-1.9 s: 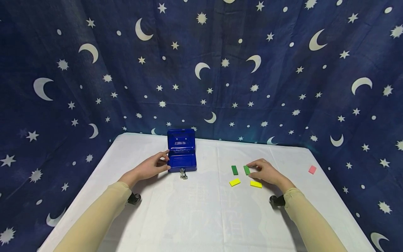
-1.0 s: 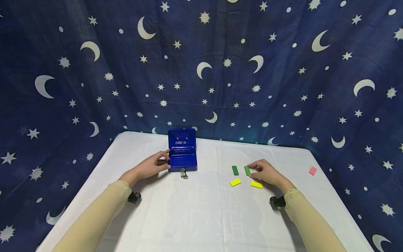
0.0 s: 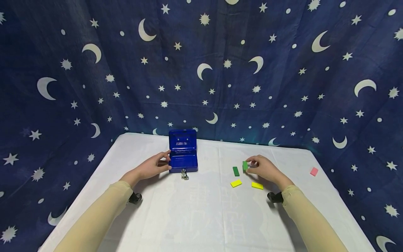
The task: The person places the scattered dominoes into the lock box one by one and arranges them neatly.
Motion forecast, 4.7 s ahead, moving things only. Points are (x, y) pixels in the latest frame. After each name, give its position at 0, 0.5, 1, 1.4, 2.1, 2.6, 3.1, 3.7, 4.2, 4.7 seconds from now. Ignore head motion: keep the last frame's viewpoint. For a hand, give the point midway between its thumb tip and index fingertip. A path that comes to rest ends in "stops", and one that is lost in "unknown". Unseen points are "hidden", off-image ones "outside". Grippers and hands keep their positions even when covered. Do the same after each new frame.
green domino: (245, 166) (234, 157) (219, 155) (206, 154) (188, 155) (179, 155) (175, 158) (173, 160) stops
right hand: (248, 167) (236, 159) (221, 156) (208, 156) (189, 156) (181, 156) (176, 159) (174, 161) stops

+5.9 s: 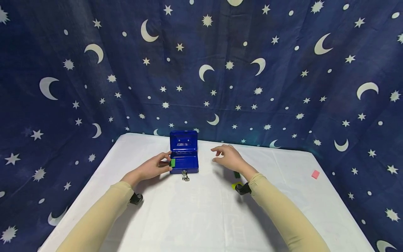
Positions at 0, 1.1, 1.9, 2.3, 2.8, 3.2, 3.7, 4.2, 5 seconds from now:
right hand: (213, 156) (239, 164) (241, 172) (240, 173) (240, 174) (240, 174) (240, 174) (240, 174) (238, 171)

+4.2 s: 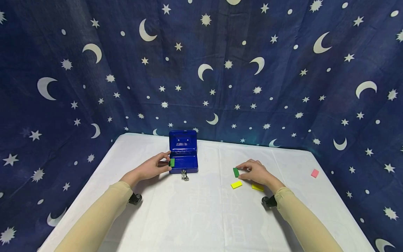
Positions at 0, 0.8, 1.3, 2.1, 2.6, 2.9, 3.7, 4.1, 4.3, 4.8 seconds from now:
green domino: (236, 172) (235, 169) (227, 161) (205, 156) (195, 157) (191, 157) (182, 157) (179, 157) (178, 158) (177, 160)
right hand: (239, 173) (238, 170) (230, 163) (208, 157) (198, 158) (193, 159) (184, 158) (181, 159) (180, 160) (179, 162)

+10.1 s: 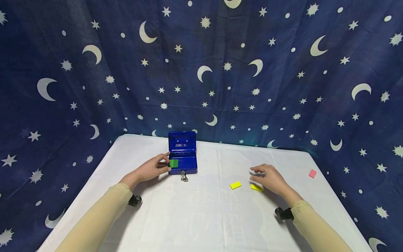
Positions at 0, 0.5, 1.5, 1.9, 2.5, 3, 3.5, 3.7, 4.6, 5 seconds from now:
yellow domino: (256, 188) (256, 188) (253, 190) (253, 190) (252, 187) (253, 187) (253, 187) (253, 187) (252, 187) (251, 175)
right hand: (253, 174) (259, 187) (261, 195) (256, 191) (254, 189) (256, 188) (256, 188) (256, 188) (256, 189) (254, 176)

